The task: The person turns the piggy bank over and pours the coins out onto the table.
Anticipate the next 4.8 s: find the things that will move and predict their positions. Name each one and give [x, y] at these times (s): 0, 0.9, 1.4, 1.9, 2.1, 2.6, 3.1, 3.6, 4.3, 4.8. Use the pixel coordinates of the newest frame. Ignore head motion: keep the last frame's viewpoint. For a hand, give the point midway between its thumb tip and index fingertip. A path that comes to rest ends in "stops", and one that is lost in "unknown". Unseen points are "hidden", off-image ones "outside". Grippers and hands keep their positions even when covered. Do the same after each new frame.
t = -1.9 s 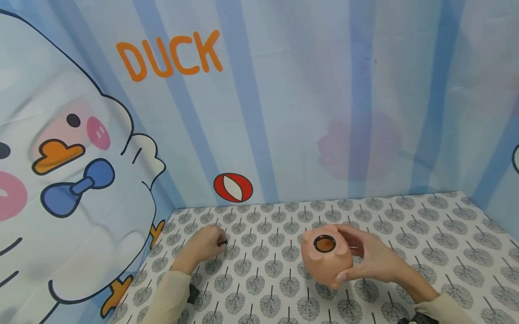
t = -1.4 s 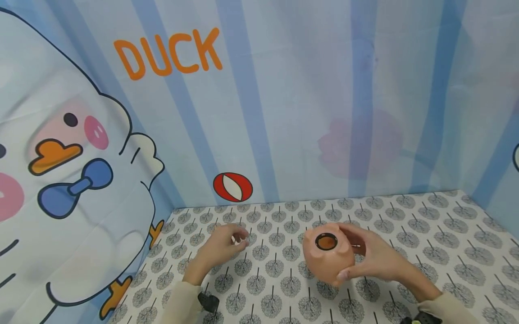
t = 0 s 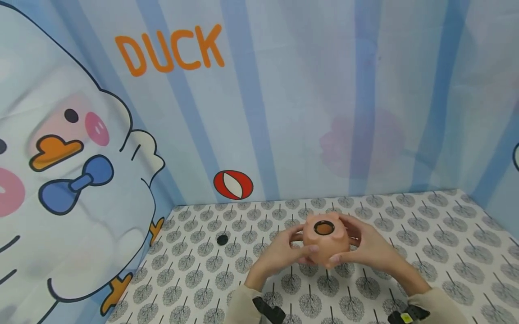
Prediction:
left hand: [311, 228] [306, 224] [312, 228] [298, 216] [304, 221] [308, 226] [305, 221] [308, 221] [303, 220] [305, 224]
right hand: [325, 227] [333, 216] [331, 227] [334, 221] [333, 222] [327, 228] [330, 219] [321, 219] stops

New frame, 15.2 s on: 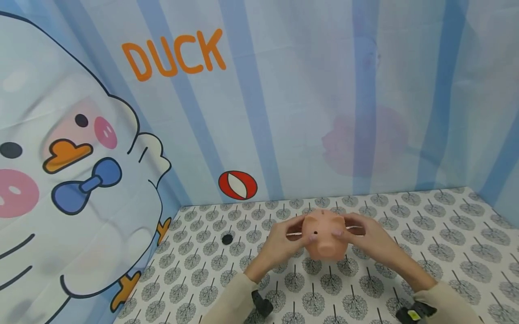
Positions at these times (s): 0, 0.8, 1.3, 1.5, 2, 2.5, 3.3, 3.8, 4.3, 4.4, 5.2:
left hand: [309, 219] [312, 221] [308, 223] [307, 225] [307, 225] [308, 226] [310, 223] [310, 223] [308, 227] stops
right hand: [329, 218] [327, 221] [326, 219] [327, 222] [324, 223] [325, 223] [326, 221] [327, 223] [328, 225] stops

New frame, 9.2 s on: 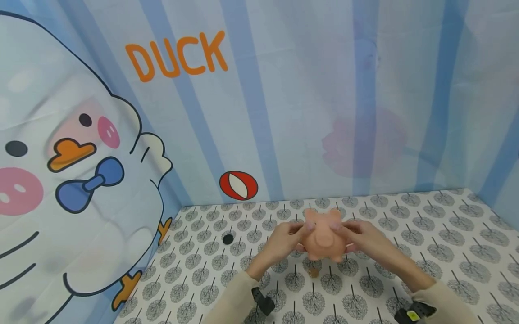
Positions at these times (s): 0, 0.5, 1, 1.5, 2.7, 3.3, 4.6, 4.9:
left hand: [309, 221] [310, 232] [310, 234] [308, 229] stops
right hand: [326, 222] [328, 229] [328, 232] [329, 227] [326, 228] [328, 225] [327, 223] [326, 227]

